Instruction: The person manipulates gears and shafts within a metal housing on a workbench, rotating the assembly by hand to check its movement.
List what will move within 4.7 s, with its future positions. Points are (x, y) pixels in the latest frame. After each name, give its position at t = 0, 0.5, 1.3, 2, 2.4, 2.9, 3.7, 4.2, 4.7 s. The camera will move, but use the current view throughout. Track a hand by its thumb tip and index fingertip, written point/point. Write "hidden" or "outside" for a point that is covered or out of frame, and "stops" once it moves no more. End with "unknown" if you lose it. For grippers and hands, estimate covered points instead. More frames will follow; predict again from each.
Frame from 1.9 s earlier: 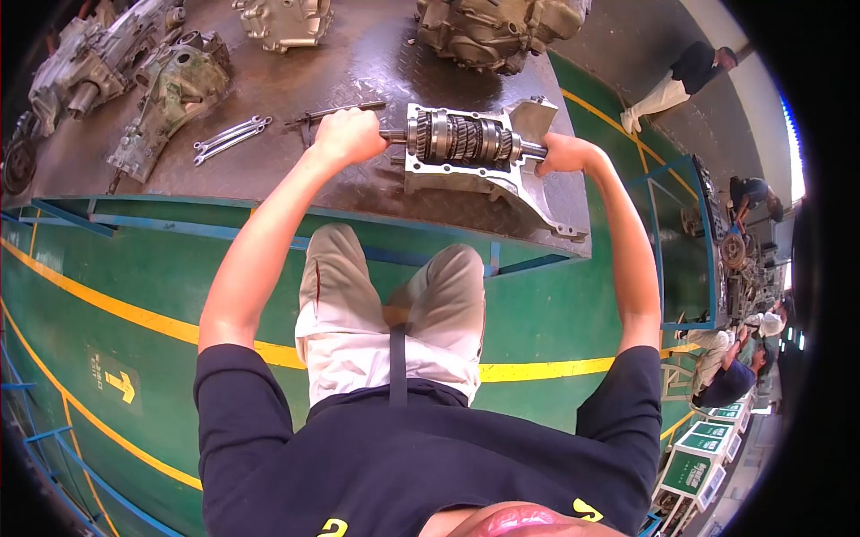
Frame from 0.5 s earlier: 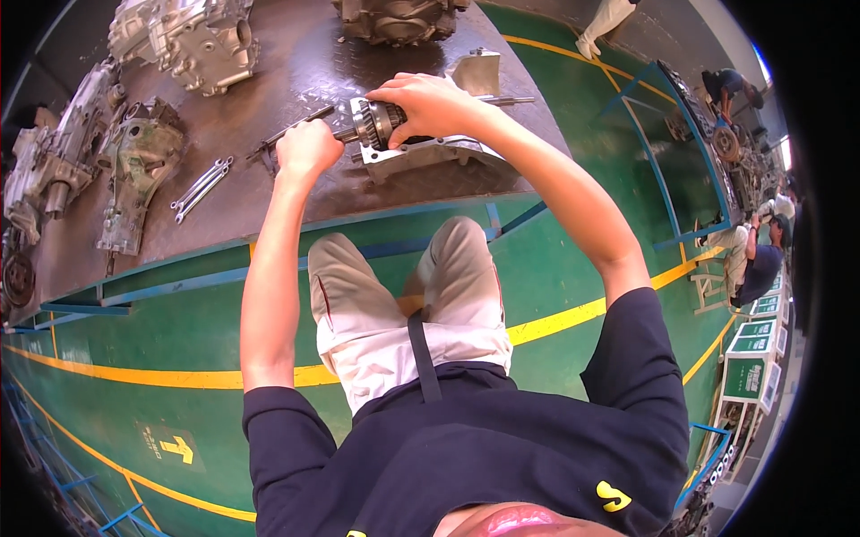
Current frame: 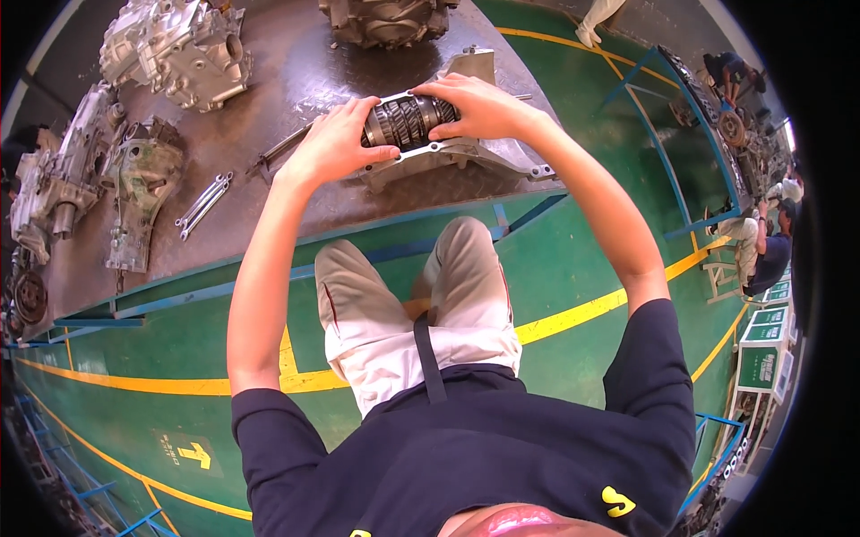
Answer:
left hand: (389, 147)/(371, 95) (375, 140)/(377, 101) (380, 146)/(375, 100) (358, 154)/(353, 106) (313, 169)/(302, 165) (314, 173)/(306, 171) (310, 166)/(307, 159) (306, 164)/(304, 157) (306, 159)/(304, 159)
right hand: (435, 133)/(417, 90) (429, 134)/(419, 91) (503, 107)/(501, 96) (500, 103)/(504, 101) (502, 120)/(499, 102) (502, 119)/(505, 109) (502, 120)/(503, 111) (499, 114)/(505, 104) (495, 115)/(504, 106)

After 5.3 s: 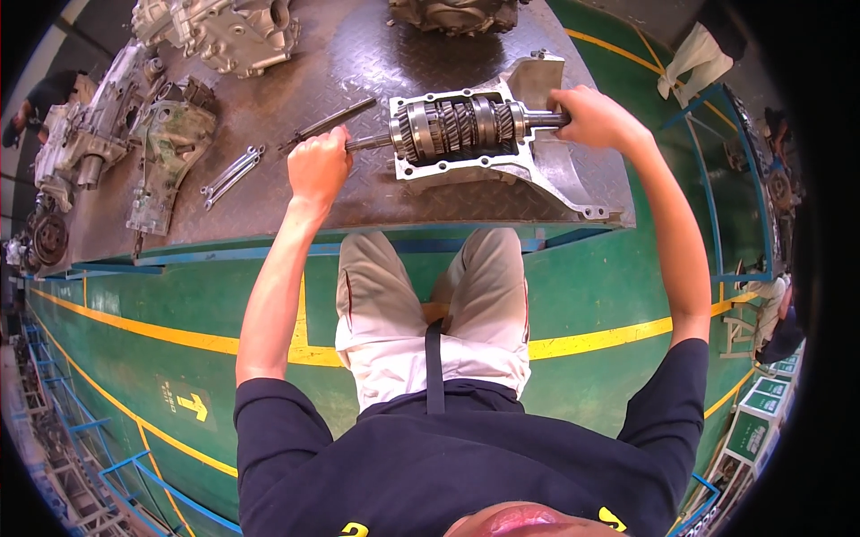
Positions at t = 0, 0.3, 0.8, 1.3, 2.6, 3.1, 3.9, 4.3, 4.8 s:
steel gear shaft assembly: (457, 128) (458, 127) (455, 130) (456, 127) (459, 130) (470, 122) (491, 138) (480, 140) (480, 140)
left hand: (342, 139)/(340, 140) (341, 141)/(339, 144) (347, 147)/(340, 151) (352, 149)/(334, 147) (355, 141)/(338, 147) (361, 148)/(343, 147) (411, 94)/(408, 66) (568, 118)/(546, 100) (545, 124)/(536, 98)
right hand: (562, 131)/(559, 112) (569, 139)/(561, 133) (555, 124)/(558, 115) (564, 140)/(554, 145) (554, 123)/(552, 112) (582, 130)/(572, 112) (462, 163)/(484, 97) (482, 156)/(487, 109) (484, 159)/(490, 114)

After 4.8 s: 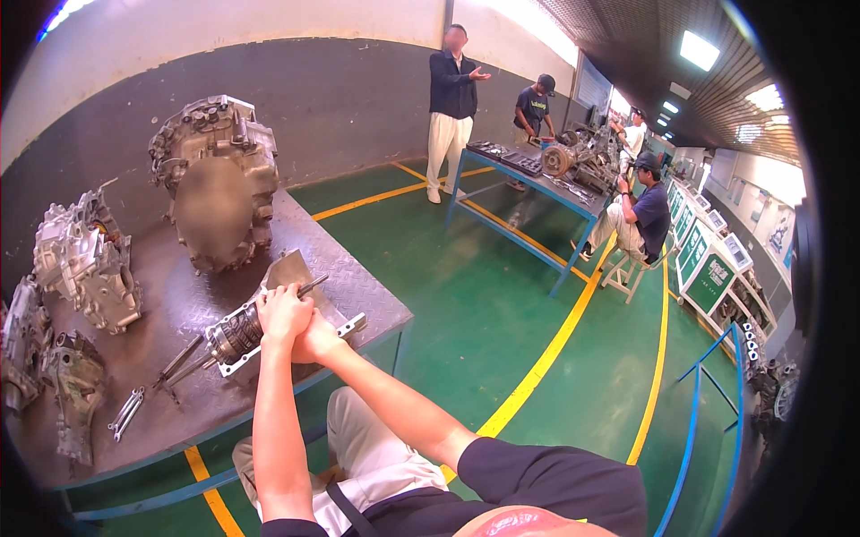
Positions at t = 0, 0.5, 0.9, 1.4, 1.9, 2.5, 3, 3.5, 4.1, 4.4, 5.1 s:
left hand: (306, 300)/(295, 286) (307, 305)/(296, 288) (313, 308)/(297, 288) (312, 310)/(297, 289) (312, 311)/(296, 289) (311, 310)/(296, 287) (305, 304)/(293, 286) (243, 299)/(236, 302) (242, 307)/(237, 314) (242, 309)/(236, 318) (220, 318)/(217, 329)

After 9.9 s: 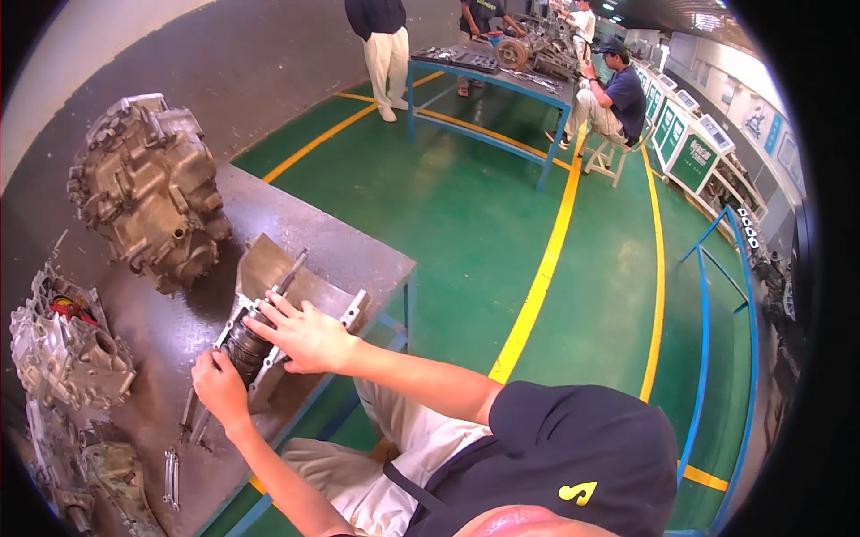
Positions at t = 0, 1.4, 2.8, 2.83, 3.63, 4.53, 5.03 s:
left hand: (213, 352)/(214, 355) (217, 353)/(219, 356) (218, 354)/(220, 357) (218, 354)/(220, 358) (217, 354)/(220, 358) (216, 360)/(218, 366) (240, 362)/(219, 350)

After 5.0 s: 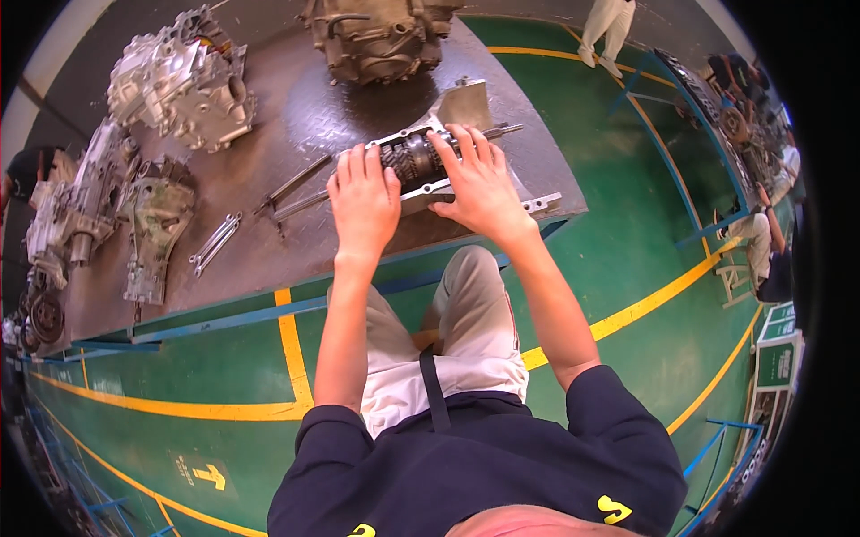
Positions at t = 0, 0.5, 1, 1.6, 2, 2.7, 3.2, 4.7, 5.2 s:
steel gear shaft assembly: (410, 162) (402, 163) (403, 166) (420, 158) (408, 157) (402, 160) (382, 167) (379, 165) (391, 162)
left hand: (388, 170)/(373, 147) (408, 216)/(376, 177) (399, 120)/(380, 109) (395, 118)/(393, 117) (393, 126)/(391, 124) (388, 126)/(376, 127) (429, 223)/(390, 185) (377, 222)/(365, 203) (388, 145)/(363, 120)
right hand: (440, 202)/(437, 132) (428, 204)/(416, 143) (396, 162)/(403, 113) (412, 135)/(405, 116) (399, 138)/(394, 121) (395, 166)/(398, 118) (358, 165)/(356, 119) (329, 165)/(353, 131) (350, 151)/(372, 115)

